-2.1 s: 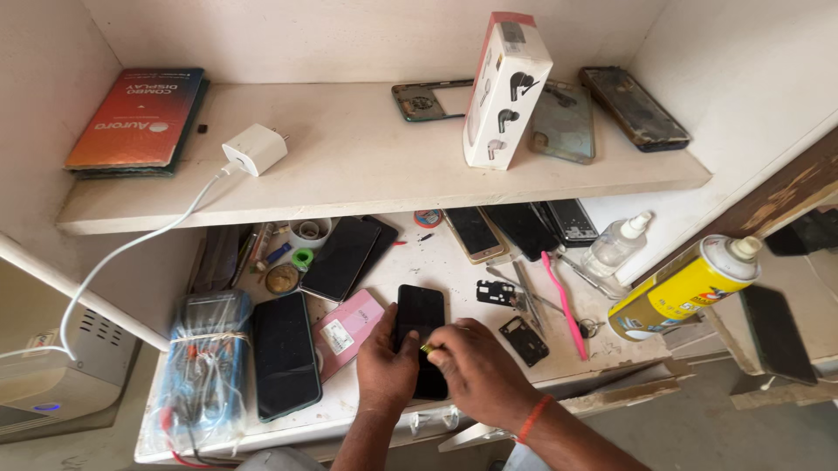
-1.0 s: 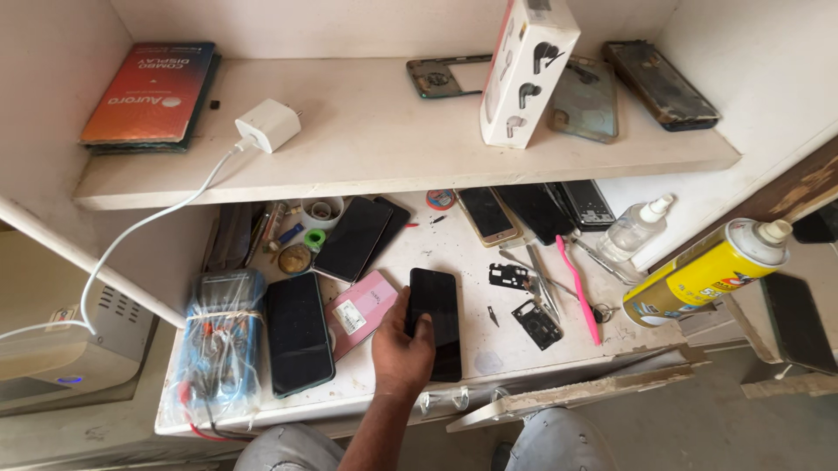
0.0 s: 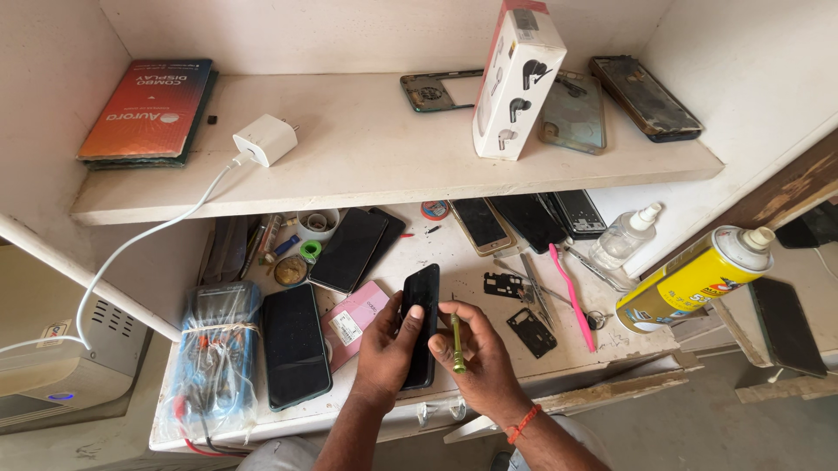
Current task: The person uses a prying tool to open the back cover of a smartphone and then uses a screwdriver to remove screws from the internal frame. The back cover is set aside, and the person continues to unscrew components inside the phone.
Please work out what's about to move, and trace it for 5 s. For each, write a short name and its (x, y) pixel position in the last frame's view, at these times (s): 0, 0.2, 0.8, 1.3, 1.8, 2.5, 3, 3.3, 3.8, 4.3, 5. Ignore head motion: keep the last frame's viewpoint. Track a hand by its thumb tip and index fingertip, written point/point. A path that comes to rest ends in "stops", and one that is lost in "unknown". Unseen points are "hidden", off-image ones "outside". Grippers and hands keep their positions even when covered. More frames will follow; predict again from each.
dark blue smartphone: (419, 326) (417, 321) (416, 321) (414, 320) (396, 317) (395, 318) (393, 316) (393, 317) (397, 316) (407, 317) (412, 316)
left hand: (416, 309)/(406, 298) (427, 313)/(406, 294) (426, 315)/(414, 297) (428, 317)/(406, 293) (391, 306)/(405, 296) (382, 305)/(422, 309) (380, 307)/(418, 310) (380, 306)/(418, 309) (398, 308)/(413, 304) (414, 307)/(401, 294) (416, 306)/(402, 298)
right hand: (434, 343)/(440, 309) (434, 338)/(434, 304) (428, 362)/(426, 318) (422, 379)/(421, 318) (421, 368)/(421, 315) (422, 364)/(422, 316) (420, 365)/(420, 317) (419, 366)/(418, 318) (417, 367)/(417, 320) (421, 363)/(418, 321) (425, 360)/(419, 318)

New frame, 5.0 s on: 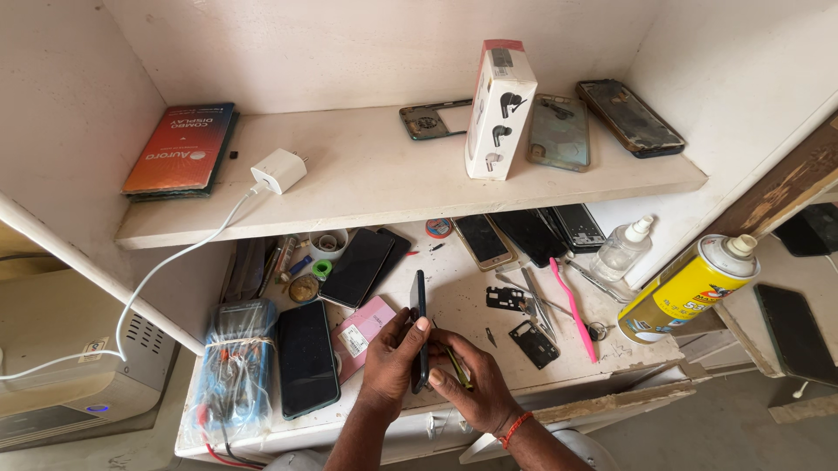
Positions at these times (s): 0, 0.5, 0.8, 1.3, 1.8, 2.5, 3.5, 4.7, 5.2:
left hand: (424, 321)/(412, 315) (430, 323)/(412, 314) (433, 326)/(414, 310) (430, 327)/(412, 312) (438, 330)/(410, 312) (442, 336)/(409, 313) stops
right hand: (432, 373)/(427, 333) (436, 371)/(429, 335) (438, 373)/(430, 335) (438, 374)/(430, 337) (441, 373)/(433, 336) (449, 381)/(435, 336) (449, 379)/(435, 332) (451, 370)/(436, 333) (448, 370)/(437, 330)

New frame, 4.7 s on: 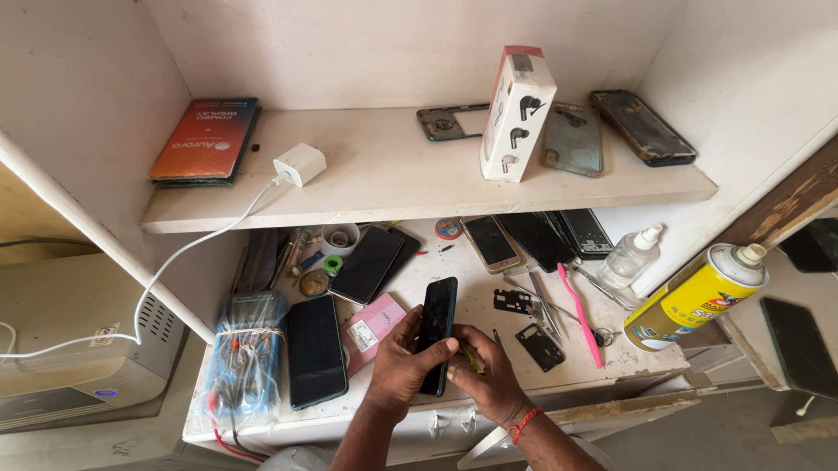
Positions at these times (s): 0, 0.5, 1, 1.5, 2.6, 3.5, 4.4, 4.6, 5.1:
dark blue smartphone: (436, 335) (436, 334) (424, 330) (416, 333) (443, 342) (462, 358) (426, 350) (426, 357) (425, 362)
small yellow-green screwdriver: (470, 356) (467, 353) (462, 355) (481, 314) (489, 309) stops
left hand: (453, 343)/(425, 311) (447, 340)/(425, 311) (425, 330)/(422, 313) (406, 324)/(434, 325) (446, 340)/(444, 324) (422, 328)/(431, 328) (419, 318)/(438, 328) (423, 322)/(444, 329) (431, 323)/(442, 350)
right hand: (455, 372)/(441, 335) (451, 372)/(442, 331) (446, 375)/(437, 333) (454, 348)/(468, 307) (446, 359)/(473, 303) (472, 338)/(458, 306) (451, 340)/(447, 300) (443, 342)/(453, 299) (444, 346)/(461, 303)

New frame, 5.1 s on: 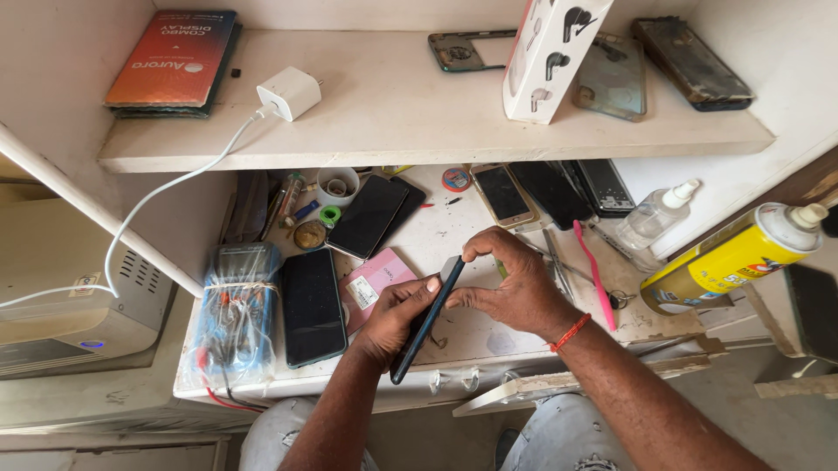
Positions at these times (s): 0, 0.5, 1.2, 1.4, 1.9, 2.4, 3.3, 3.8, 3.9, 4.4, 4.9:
dark blue smartphone: (427, 319) (423, 320) (425, 322) (426, 324) (421, 324) (418, 326) (415, 330) (427, 315) (431, 313) (444, 322) (428, 311)
left hand: (434, 280)/(445, 307) (434, 281)/(438, 311) (440, 282)/(439, 315) (442, 285)/(443, 313) (440, 279)/(442, 307) (432, 272)/(443, 303) (424, 282)/(438, 294) (425, 271)/(439, 287) (427, 272)/(442, 287) (438, 278)/(438, 269) (425, 270)/(441, 280)
right hand: (448, 305)/(468, 260) (447, 304)/(471, 264) (456, 303)/(478, 272) (456, 306)/(481, 277) (453, 301)/(467, 276) (463, 294)/(454, 287) (446, 324)/(436, 314) (429, 366)/(425, 364) (449, 337)/(439, 337) (462, 255)/(483, 221) (471, 313)/(465, 293)

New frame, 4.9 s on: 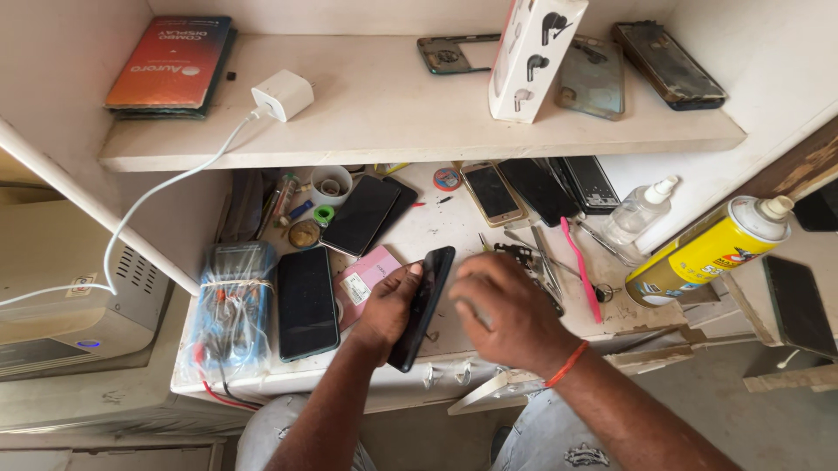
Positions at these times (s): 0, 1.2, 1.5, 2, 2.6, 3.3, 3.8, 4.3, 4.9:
dark blue smartphone: (422, 309) (419, 312) (417, 308) (424, 306) (426, 300) (450, 272) (447, 275) (435, 295) (438, 291)
left hand: (419, 268)/(434, 278) (419, 270)/(435, 284) (415, 268)/(428, 283) (419, 270)/(432, 282) (420, 269)/(438, 271) (426, 275)/(422, 275) (442, 307)/(418, 253) (432, 325)/(418, 262) (433, 329)/(419, 265)
right hand: (463, 307)/(456, 288) (426, 336)/(417, 333) (404, 350)/(404, 346) (399, 363)/(395, 361) (406, 359)/(399, 355) (473, 280)/(497, 269) (487, 283)/(504, 281) (466, 291)/(491, 303) (464, 279)/(490, 283)

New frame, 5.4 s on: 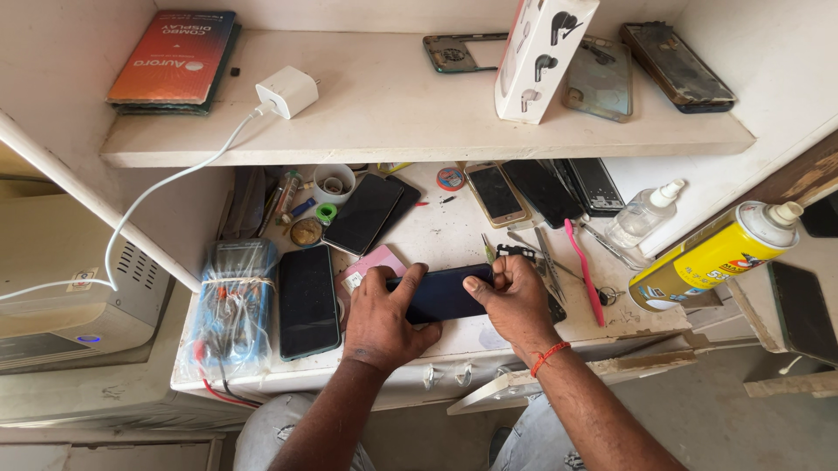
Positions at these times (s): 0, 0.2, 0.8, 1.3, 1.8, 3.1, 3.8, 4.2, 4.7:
dark blue smartphone: (441, 293) (441, 294) (442, 295) (442, 294) (443, 295) (445, 300) (437, 302) (432, 303) (427, 303)
right hand: (466, 281)/(494, 281) (467, 283)/(493, 278) (468, 285)/(492, 273) (471, 284)/(495, 280) (470, 282)/(494, 282) (458, 300)/(483, 273) (453, 299)/(463, 278) (430, 304)/(458, 278) (433, 299)/(446, 272)

